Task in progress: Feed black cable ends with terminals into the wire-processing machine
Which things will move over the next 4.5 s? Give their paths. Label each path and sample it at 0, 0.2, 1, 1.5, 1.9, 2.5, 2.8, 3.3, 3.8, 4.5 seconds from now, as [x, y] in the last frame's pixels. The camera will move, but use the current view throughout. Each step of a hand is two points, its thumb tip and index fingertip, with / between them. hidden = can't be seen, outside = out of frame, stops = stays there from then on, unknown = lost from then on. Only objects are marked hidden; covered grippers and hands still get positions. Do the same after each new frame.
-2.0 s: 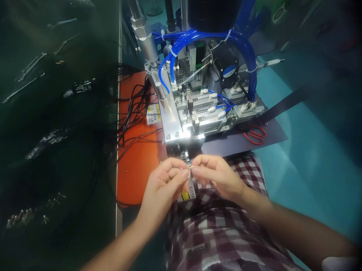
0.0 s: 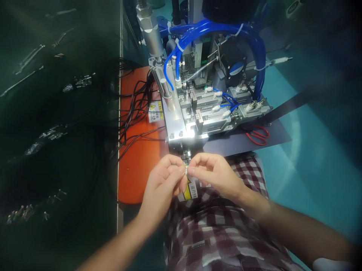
black cable with stripped wire ends: [186, 169] [185, 169] [190, 174] [192, 176] [187, 170] [185, 170] [186, 170] stops
left hand: [184, 166]/[183, 171] [183, 166]/[182, 170] [191, 174]/[189, 178] [193, 177]/[190, 180] [188, 170]/[186, 174] [185, 166]/[182, 173] [188, 168]/[184, 173] [187, 170]/[184, 175] stops
right hand: [184, 172]/[191, 172] [185, 172]/[192, 173] [194, 175]/[196, 180] [195, 175]/[198, 180] [188, 173]/[191, 176] [190, 169]/[192, 172] [187, 167]/[192, 171] [187, 167]/[192, 174] [191, 168]/[196, 175] [195, 171]/[198, 180]

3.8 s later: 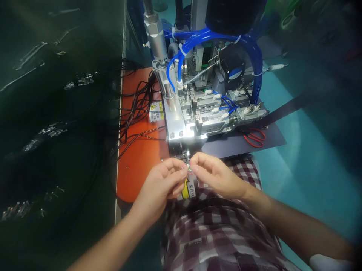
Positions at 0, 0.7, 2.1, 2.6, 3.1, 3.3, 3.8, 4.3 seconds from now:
black cable with stripped wire ends: [188, 170] [188, 169] [193, 163] [192, 165] [193, 165] [193, 164] [193, 166] [190, 157]
left hand: [188, 170]/[184, 174] [188, 169]/[183, 174] [196, 165]/[190, 173] [196, 165]/[190, 173] [196, 164]/[190, 171] [196, 164]/[190, 170] [199, 167]/[189, 174] [186, 162]/[189, 163]
right hand: [191, 167]/[195, 173] [194, 170]/[197, 178] [195, 163]/[199, 167] [193, 161]/[197, 166] [193, 166]/[198, 168] [193, 164]/[198, 167] [194, 166]/[202, 172] [193, 152]/[201, 160]

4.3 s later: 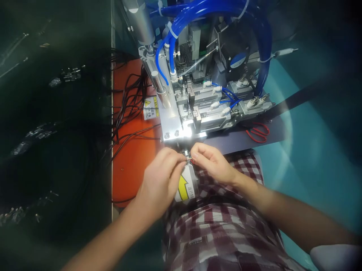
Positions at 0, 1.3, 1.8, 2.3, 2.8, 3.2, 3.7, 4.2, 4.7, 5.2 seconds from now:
left hand: [183, 164]/[187, 165] [173, 162]/[184, 154] [173, 161]/[183, 154] stops
right hand: [190, 153]/[199, 162] [189, 148]/[193, 156] [187, 149]/[192, 156] [187, 151]/[192, 157] [188, 153]/[192, 155] [188, 152]/[192, 158] [187, 151]/[192, 156] [188, 153]/[192, 155] [188, 152]/[191, 155] [190, 152]/[192, 158]

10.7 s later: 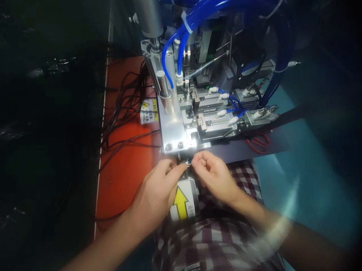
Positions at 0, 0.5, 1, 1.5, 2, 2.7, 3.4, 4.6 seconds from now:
black cable with stripped wire ends: [188, 164] [188, 164] [188, 163] [187, 164] [187, 163] [184, 163] [161, 167] [158, 159]
left hand: [172, 175]/[186, 167] [173, 175]/[185, 167] [172, 174]/[185, 167] [173, 175]/[186, 166] [173, 176]/[185, 167] [170, 174]/[180, 167] [146, 182]/[155, 178] [140, 188]/[158, 171]
right hand: [193, 163]/[194, 168] [192, 161]/[194, 165] [192, 162]/[193, 167] [189, 161]/[191, 166] [190, 158]/[195, 170] [192, 161]/[195, 169] [192, 161]/[197, 171] [229, 190]/[233, 197]

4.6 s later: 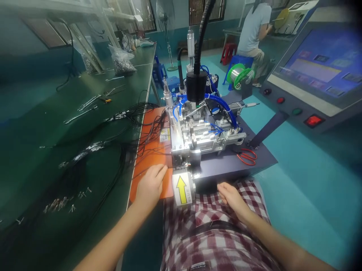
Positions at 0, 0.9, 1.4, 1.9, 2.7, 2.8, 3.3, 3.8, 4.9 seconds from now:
black cable with stripped wire ends: [169, 167] [169, 152] [155, 160] stops
black cable with stripped wire ends: hidden hidden [118, 186] [123, 187] [135, 204] [133, 208] [155, 204] [166, 194] [184, 168]
left hand: [158, 175]/[168, 167] [159, 159]/[168, 154] [120, 192]/[125, 191] [115, 188]/[127, 183] [147, 226]/[146, 228] [146, 236]/[151, 233] [150, 221]/[146, 230] [159, 196]/[154, 206] [186, 171]/[184, 173]
right hand: [216, 183]/[223, 193] [215, 197]/[223, 207] unknown

